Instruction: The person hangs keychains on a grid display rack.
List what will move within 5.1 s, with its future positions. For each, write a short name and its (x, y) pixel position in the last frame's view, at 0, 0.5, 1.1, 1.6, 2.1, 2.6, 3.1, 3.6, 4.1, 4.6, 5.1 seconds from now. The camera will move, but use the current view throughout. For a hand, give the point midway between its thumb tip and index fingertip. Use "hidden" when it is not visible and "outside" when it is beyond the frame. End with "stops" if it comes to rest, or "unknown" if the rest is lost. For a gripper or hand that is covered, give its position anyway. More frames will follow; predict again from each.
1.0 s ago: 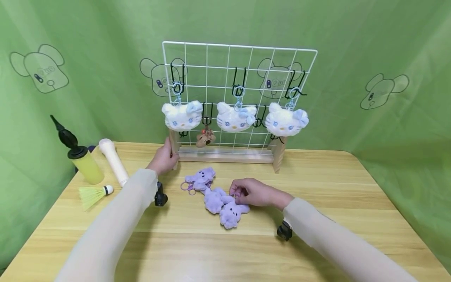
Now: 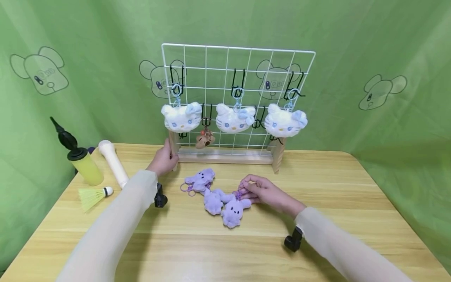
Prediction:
purple plush bunny keychain: (233, 212) (250, 197) (261, 158) (254, 153) (254, 150) (256, 140) stops
right hand: (253, 187) (261, 167) (280, 131) (275, 131) (273, 140) (269, 155) (245, 178) (220, 192) (222, 190) (221, 195) (224, 193)

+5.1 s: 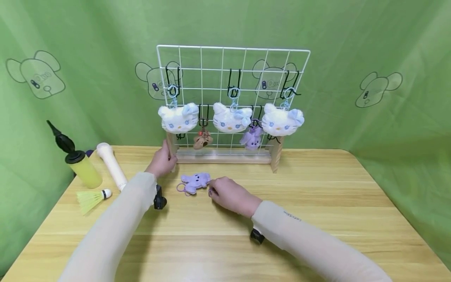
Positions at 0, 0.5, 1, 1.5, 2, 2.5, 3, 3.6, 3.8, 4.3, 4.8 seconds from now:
purple plush bunny keychain: (219, 201) (224, 203) (199, 177) (188, 166) (183, 156) (182, 155) (183, 151) stops
right hand: (222, 193) (224, 182) (215, 156) (200, 143) (194, 138) (195, 140) (205, 152) (193, 184) (191, 186) (193, 190) (195, 192)

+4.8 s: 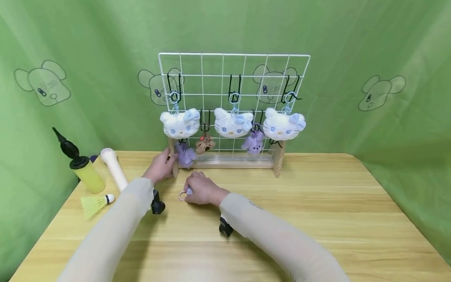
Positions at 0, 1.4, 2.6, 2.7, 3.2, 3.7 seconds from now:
purple plush bunny keychain: (190, 191) (230, 197) (270, 173) (273, 172) (272, 164) (273, 161)
right hand: (197, 197) (224, 180) (288, 154) (292, 151) (293, 147) (292, 146)

